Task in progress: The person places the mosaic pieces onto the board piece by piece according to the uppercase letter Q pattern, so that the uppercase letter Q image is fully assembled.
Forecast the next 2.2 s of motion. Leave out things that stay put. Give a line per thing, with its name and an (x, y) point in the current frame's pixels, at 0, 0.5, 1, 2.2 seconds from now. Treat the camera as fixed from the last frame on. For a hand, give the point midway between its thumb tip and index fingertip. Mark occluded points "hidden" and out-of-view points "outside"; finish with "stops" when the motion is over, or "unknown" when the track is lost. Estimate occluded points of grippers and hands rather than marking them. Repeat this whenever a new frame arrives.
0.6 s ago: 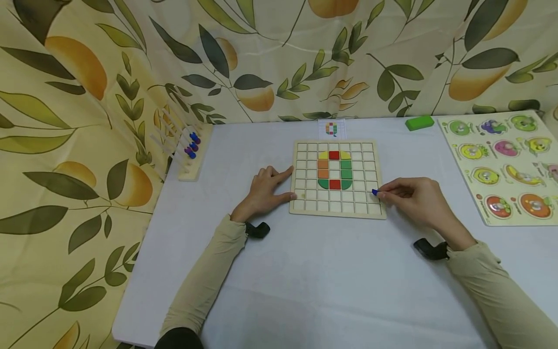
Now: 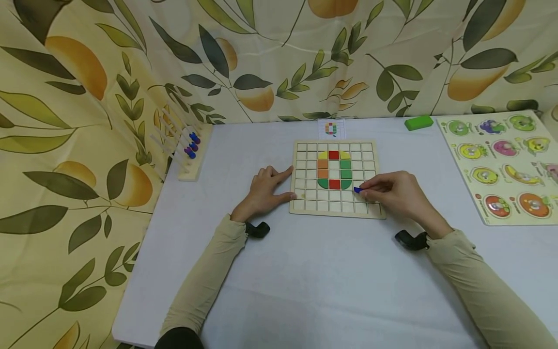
small blue mosaic piece: (357, 190) (346, 193) stops
right hand: (371, 193) (359, 195) (358, 198) (361, 195)

